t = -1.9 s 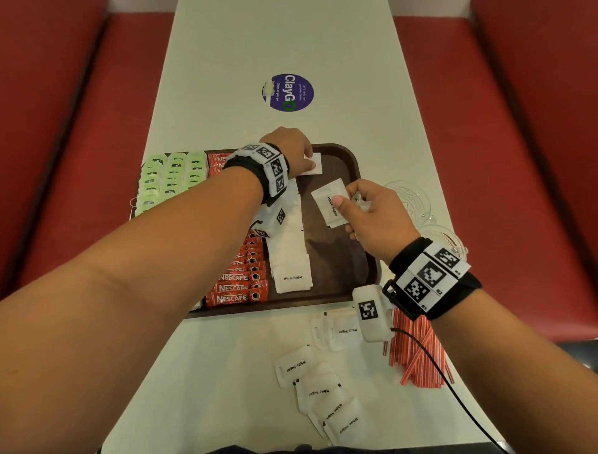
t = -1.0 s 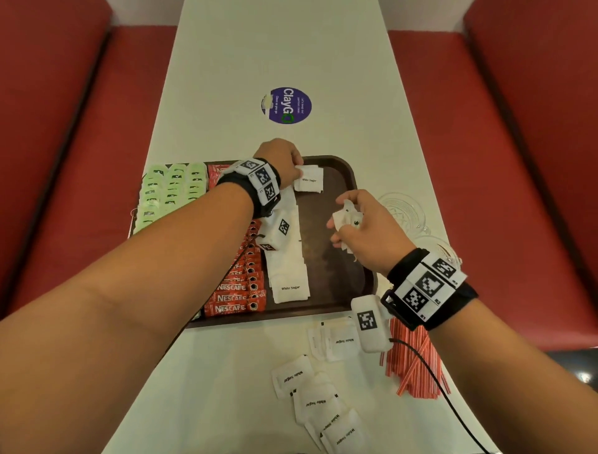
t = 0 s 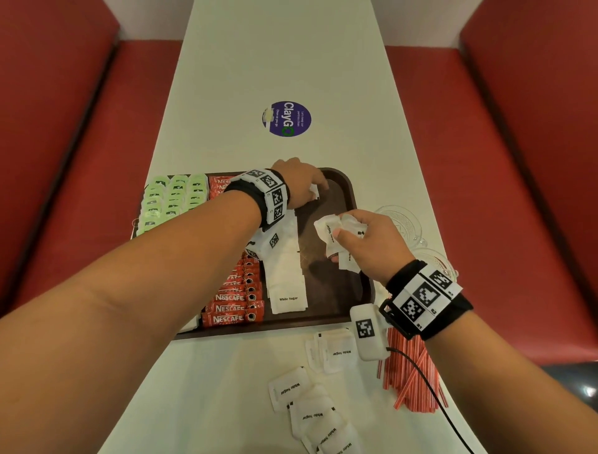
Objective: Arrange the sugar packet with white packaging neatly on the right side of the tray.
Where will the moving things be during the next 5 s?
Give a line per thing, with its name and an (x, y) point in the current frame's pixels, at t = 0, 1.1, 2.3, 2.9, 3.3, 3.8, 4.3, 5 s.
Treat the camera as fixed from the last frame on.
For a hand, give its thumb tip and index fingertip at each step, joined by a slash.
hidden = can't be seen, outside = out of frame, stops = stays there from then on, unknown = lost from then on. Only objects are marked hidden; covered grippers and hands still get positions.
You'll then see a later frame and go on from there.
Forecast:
bunch of white sugar packets: (339, 236) (346, 229) (343, 232) (344, 229) (344, 223) (347, 226) (346, 227) (343, 231)
white sugar packet: hidden (319, 220) (307, 192) (305, 193) (303, 194) hidden hidden hidden
white sugar packet: hidden hidden hidden (340, 203) (311, 170) (305, 200) (309, 203) hidden
left hand: (315, 194)/(326, 189) (323, 215)/(318, 214) (307, 202)/(306, 188) (330, 203)/(327, 201) (302, 167)/(300, 167) (301, 194)/(299, 187) (315, 198)/(323, 193) (323, 206)/(323, 205)
right hand: (334, 228)/(331, 223) (328, 212)/(328, 212) (332, 216)/(335, 217) (334, 202)/(333, 204) (341, 221)/(332, 218) (347, 229)/(335, 218) (339, 222)/(337, 215) (331, 208)/(328, 209)

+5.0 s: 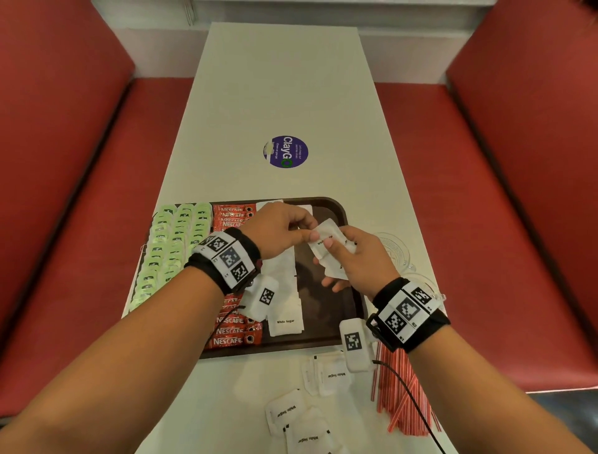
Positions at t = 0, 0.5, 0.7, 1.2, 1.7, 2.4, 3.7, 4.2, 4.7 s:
bunch of white sugar packets: (335, 257) (341, 253) (342, 251) (336, 254) (333, 251) (339, 250) (346, 250) (323, 231) (308, 249)
white sugar packet: (326, 237) (306, 234) (303, 236) (307, 238) (305, 237) (302, 236) hidden hidden hidden
white sugar packet: hidden hidden hidden hidden (335, 238) (319, 215) (309, 244) (308, 246) hidden
left hand: (318, 234)/(317, 233) (302, 225)/(300, 224) (299, 230)/(297, 226) (313, 238)/(319, 227) (341, 244)/(334, 236) (314, 215)/(315, 207) (318, 243)/(321, 229) (315, 224)/(313, 224) (306, 242)/(302, 237)
right hand: (325, 236)/(322, 236) (342, 250)/(337, 243) (344, 248)/(338, 241) (334, 250)/(335, 243) (331, 231)/(334, 239) (337, 239)/(335, 235) (352, 253)/(346, 234) (339, 249)/(347, 230) (332, 299)/(335, 289)

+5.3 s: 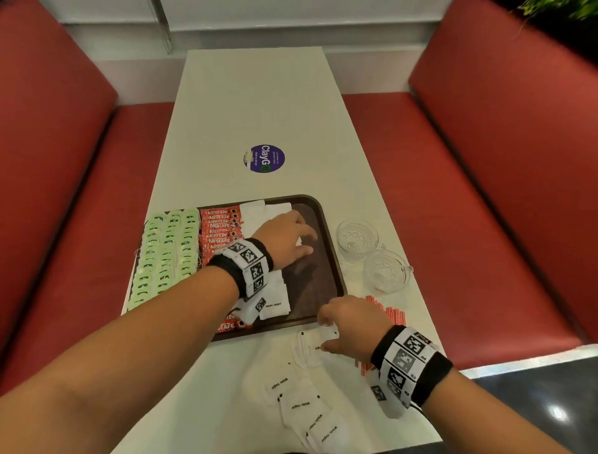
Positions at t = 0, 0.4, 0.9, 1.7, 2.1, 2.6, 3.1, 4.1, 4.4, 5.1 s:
small stack of white sugar packets: (314, 344) (317, 350) (313, 353) (305, 293) (307, 270) (319, 245) (304, 241) (297, 233) (297, 223) (303, 231)
left hand: (311, 249)/(314, 239) (312, 353)/(305, 329) (306, 359)/(304, 342) (301, 304)/(295, 293) (287, 255)/(290, 257) (285, 246)/(281, 236) (236, 223)/(238, 222) (240, 220)/(240, 223) (237, 213)/(236, 214) (288, 253)/(281, 238)
right hand: (317, 343)/(319, 321) (320, 356)/(321, 331) (315, 359)/(315, 338) (293, 304)/(314, 301) (294, 270)/(295, 265) (321, 249)/(307, 246) (305, 250)/(299, 241) (301, 240)/(295, 239) (301, 228)/(297, 227) (306, 238)/(301, 235)

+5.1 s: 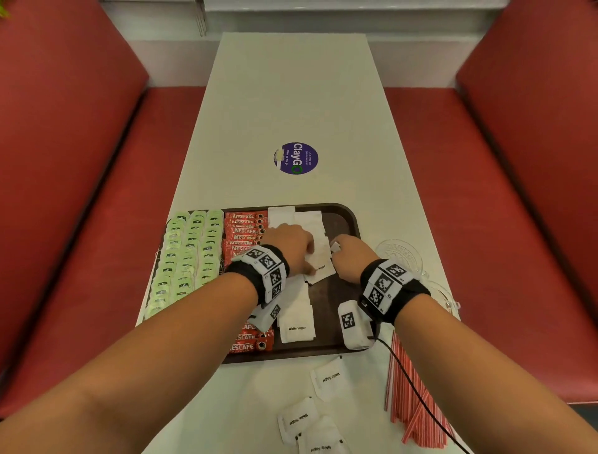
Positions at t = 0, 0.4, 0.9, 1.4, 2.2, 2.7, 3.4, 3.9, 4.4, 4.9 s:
small stack of white sugar packets: (335, 247) (341, 249) (338, 258) (347, 268) (339, 286) (323, 263) (322, 282) (322, 287) (322, 292) (322, 292)
white sugar packet: hidden hidden (338, 235) (334, 235) (321, 274) (320, 280) hidden hidden hidden hidden
white sugar packet: (298, 418) (298, 418) (298, 418) (298, 418) (298, 418) (298, 418) (298, 418) (298, 418) (293, 419) (293, 408)
left hand: (316, 269)/(309, 251) (318, 252)/(314, 246) (328, 247)/(318, 250) (323, 237)/(320, 237) (324, 274)/(318, 264) (318, 257)/(316, 256) (321, 286)/(316, 272) (329, 314)/(322, 306) (303, 420)/(317, 388) (289, 412)/(293, 395)
right hand: (338, 255)/(331, 250) (338, 255)/(336, 249) (329, 236)/(326, 242) (328, 259)/(341, 261) (328, 272)/(338, 276) (338, 259)/(334, 258) (334, 287)/(335, 251) (342, 313)/(338, 296) (332, 386)/(317, 358) (340, 380)/(338, 371)

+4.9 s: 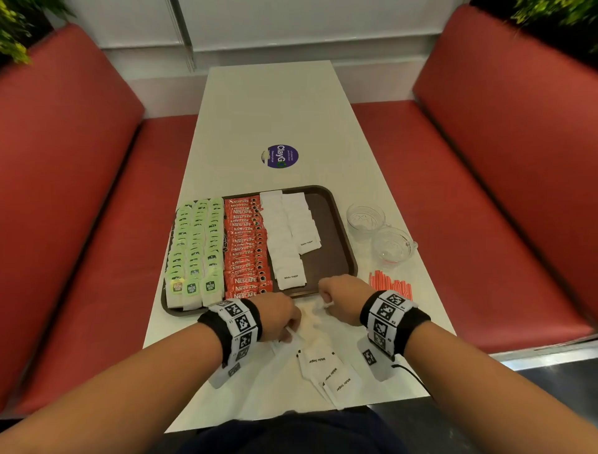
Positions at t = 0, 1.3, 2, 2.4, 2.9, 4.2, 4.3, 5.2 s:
white sugar packet: (324, 301) (338, 242) (326, 238) (315, 255) (315, 255) (314, 257) (314, 257) hidden
white sugar packet: (292, 334) (312, 248) hidden hidden hidden hidden hidden hidden
white sugar packet: (343, 383) (343, 383) (343, 383) (343, 383) (343, 383) (334, 342) (336, 329) (340, 277)
white sugar packet: (329, 375) (329, 375) (329, 375) (329, 375) (329, 375) (320, 333) (317, 321) (317, 263)
left hand: (290, 338)/(292, 328) (311, 245)/(305, 235) (321, 237)/(319, 236) (311, 247)/(310, 245) (319, 260)/(315, 249) (320, 337)/(322, 328) (313, 322)/(316, 318) (319, 256)/(314, 253)
right hand: (328, 308)/(326, 300) (334, 242)/(338, 248) (328, 233)/(328, 234) (332, 254)/(327, 232) (328, 255)/(320, 235) (340, 344)/(343, 336) (343, 333)/(348, 326) (339, 276)/(347, 278)

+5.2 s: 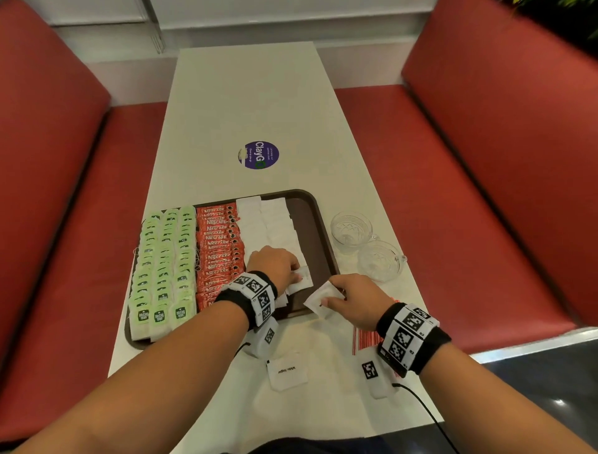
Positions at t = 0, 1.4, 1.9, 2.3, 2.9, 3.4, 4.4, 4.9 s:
white sugar packet: (323, 299) (301, 288) (298, 289) (298, 289) hidden hidden hidden hidden
white sugar packets, thin stack: (288, 371) (288, 371) (288, 371) (274, 368) (277, 324) (294, 278) (305, 282) (284, 304)
left hand: (301, 272)/(296, 268) (302, 292)/(299, 280) (285, 382)/(277, 354) (276, 366)/(271, 357) (276, 309)/(283, 300) (292, 270)/(289, 267) (301, 276)/(301, 273) (273, 296)/(270, 289)
right hand: (322, 299)/(331, 300) (314, 289)/(302, 267) (293, 362)/(283, 332) (288, 372)/(279, 346) (295, 310)/(295, 302) (318, 280)/(317, 276) (313, 272)/(317, 275) (305, 302)/(299, 297)

